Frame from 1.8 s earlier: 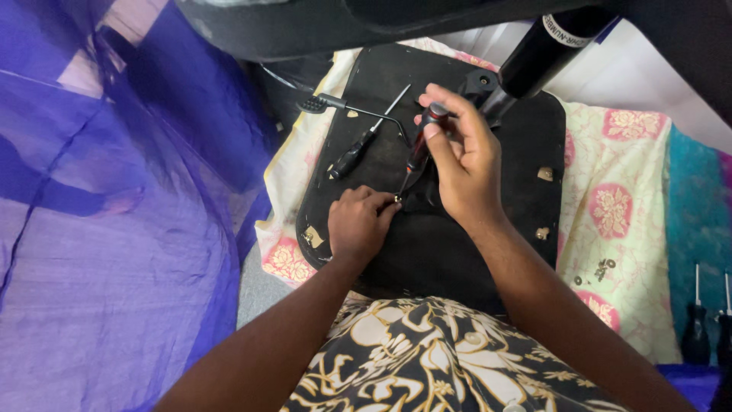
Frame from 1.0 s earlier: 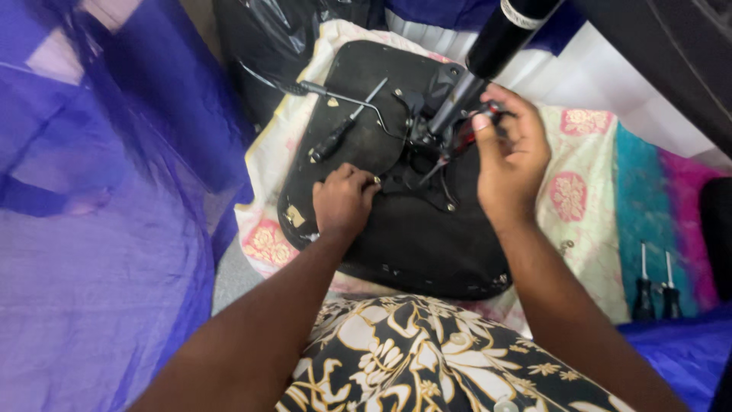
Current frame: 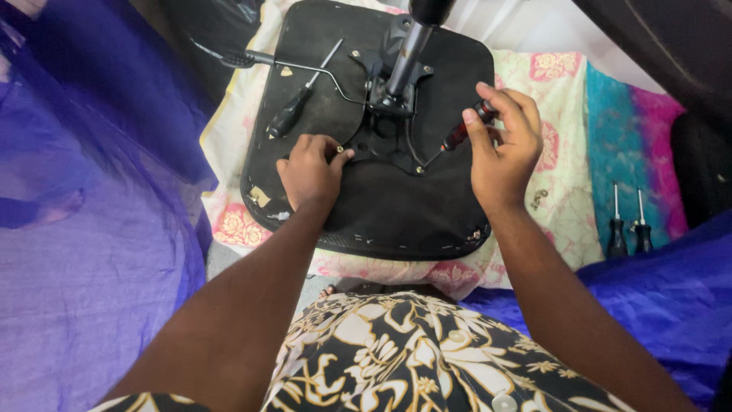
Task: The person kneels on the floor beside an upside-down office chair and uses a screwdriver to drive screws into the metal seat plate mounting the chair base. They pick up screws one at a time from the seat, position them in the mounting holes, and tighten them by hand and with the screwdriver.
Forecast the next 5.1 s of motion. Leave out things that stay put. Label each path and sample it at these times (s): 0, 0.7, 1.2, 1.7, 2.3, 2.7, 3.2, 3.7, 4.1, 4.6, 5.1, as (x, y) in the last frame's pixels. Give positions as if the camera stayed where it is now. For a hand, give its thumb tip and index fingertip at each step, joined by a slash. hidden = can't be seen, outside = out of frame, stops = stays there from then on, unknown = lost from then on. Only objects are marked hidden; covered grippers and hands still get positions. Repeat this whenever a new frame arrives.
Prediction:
red and black screwdriver: (457, 135) (458, 132) (453, 132) (445, 132) (443, 133) (444, 134) (444, 136) (440, 137) stops
brass-coloured screw: (341, 150) (339, 150) (339, 153) (331, 153) stops
brass-coloured screw: (420, 169) (420, 168) (418, 171) (412, 172) stops
left hand: (349, 154)/(335, 152) (346, 155)/(339, 147) (346, 157)/(338, 151) (339, 155)/(329, 156) (337, 153)/(326, 152) (341, 153)/(323, 157) (335, 153)/(326, 151) (338, 153)/(325, 152) (338, 153)/(326, 156) (336, 149)/(320, 157) (333, 156)/(325, 156)
right hand: (467, 115)/(478, 90) (467, 110)/(479, 85) (464, 113)/(474, 84) (452, 118)/(462, 88) (453, 121)/(464, 82) (454, 119)/(464, 83) (454, 123)/(465, 87) (447, 124)/(459, 86) (444, 135)/(444, 103) (449, 130)/(451, 96) (451, 136)/(456, 99)

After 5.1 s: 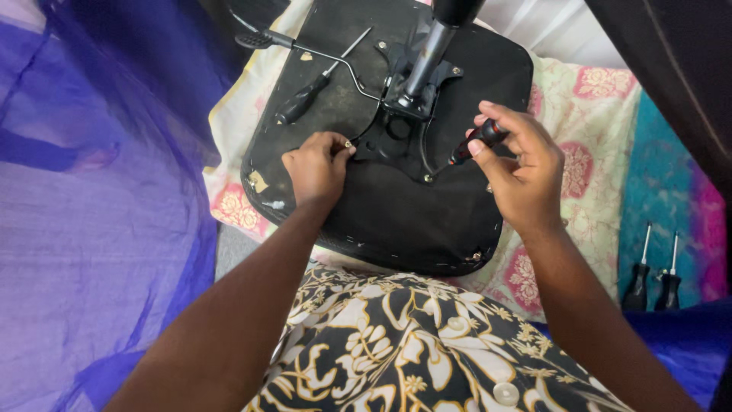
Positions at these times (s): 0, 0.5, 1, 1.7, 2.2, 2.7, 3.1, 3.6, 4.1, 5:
red and black screwdriver: (463, 150) (470, 152) (471, 156) (478, 162) (468, 163) (457, 154) (468, 149) (450, 144) (454, 136) (445, 133)
brass-coloured screw: (348, 144) (343, 138) (336, 135) (319, 106) (307, 84) stops
brass-coloured screw: (428, 179) (425, 176) (421, 177) (424, 185) (419, 175) (415, 164) stops
left hand: (351, 150)/(344, 148) (355, 149)/(344, 143) (350, 157)/(340, 148) (345, 133)/(335, 130) (353, 128)/(337, 136) (358, 125)/(334, 133) stops
right hand: (476, 147)/(487, 109) (482, 143)/(511, 104) (487, 155)/(498, 111) (531, 128)/(513, 125) (515, 127)/(506, 147) (497, 121)/(495, 150) (518, 98)/(507, 123) (477, 91)/(480, 129) (466, 86)/(483, 105) (443, 85)/(453, 75)

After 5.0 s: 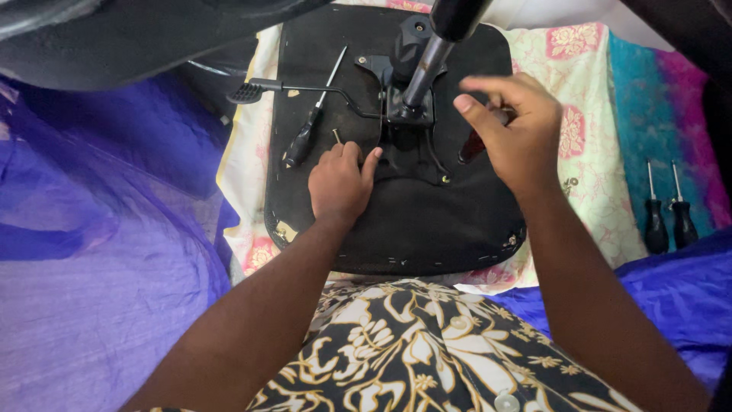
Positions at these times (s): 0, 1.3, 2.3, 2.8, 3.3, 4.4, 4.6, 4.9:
red and black screwdriver: (472, 144) (486, 140) (481, 147) (482, 153) (485, 158) (479, 164) stops
brass-coloured screw: (445, 180) (446, 182) (444, 190) (448, 197) stops
left hand: (378, 152)/(356, 162) (376, 154)/(353, 165) (374, 181)/(353, 169) (375, 181)/(356, 173) (372, 182)/(354, 175) (383, 195)/(355, 175) stops
right hand: (460, 99)/(468, 87) (525, 102)/(509, 95) (504, 121)/(511, 100) (502, 129)/(518, 98) (502, 132)/(515, 110) (489, 138)/(499, 120) (507, 134)/(523, 100) (502, 139)/(501, 121)

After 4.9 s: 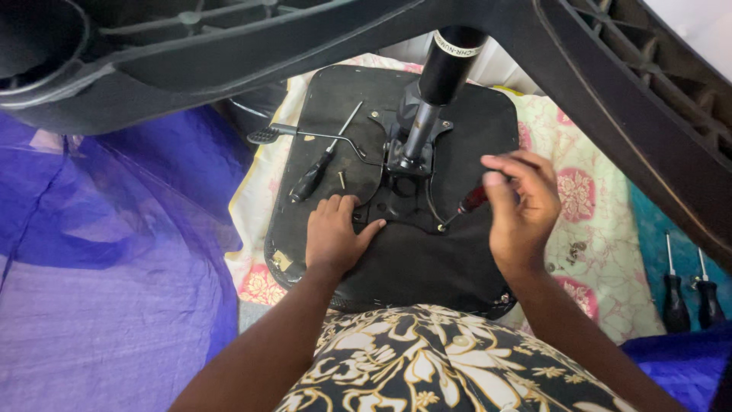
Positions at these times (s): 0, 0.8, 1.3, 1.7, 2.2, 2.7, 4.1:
right hand: (491, 176)/(490, 160) (485, 178)/(509, 146) (484, 174)/(498, 150) (481, 179)/(490, 162) (480, 173)/(486, 155) (503, 168)/(494, 149) (483, 173)/(494, 150)

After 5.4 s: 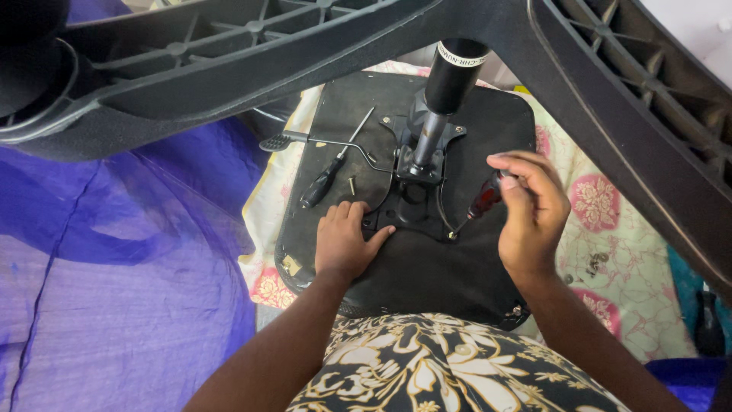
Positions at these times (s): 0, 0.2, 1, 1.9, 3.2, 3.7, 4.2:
right hand: (502, 175)/(493, 156) (478, 178)/(486, 164) (503, 180)/(493, 163) (498, 177)/(504, 151) (482, 179)/(489, 163) stops

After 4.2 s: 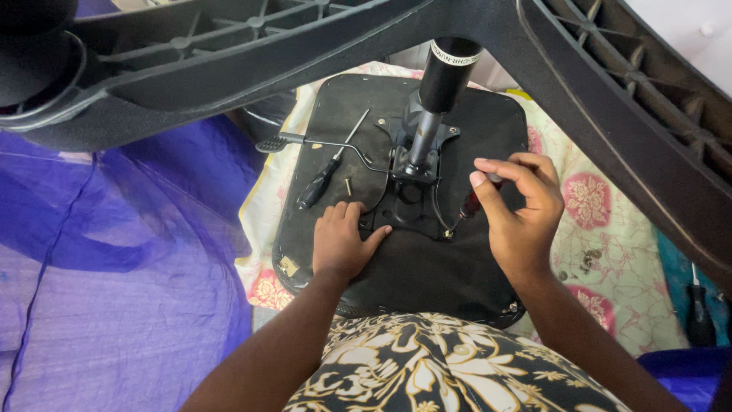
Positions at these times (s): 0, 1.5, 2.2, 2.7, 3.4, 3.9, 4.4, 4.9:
red and black screwdriver: (471, 203) (470, 201) (470, 200) (470, 199) (478, 195) (482, 193) (488, 192) (501, 183)
right hand: (477, 178)/(483, 162) (474, 181)/(482, 163) (481, 179)/(498, 146) (482, 178)/(497, 149) (504, 173)/(489, 156) (503, 165)/(501, 139) (494, 167)/(509, 141) (517, 157)/(536, 141)

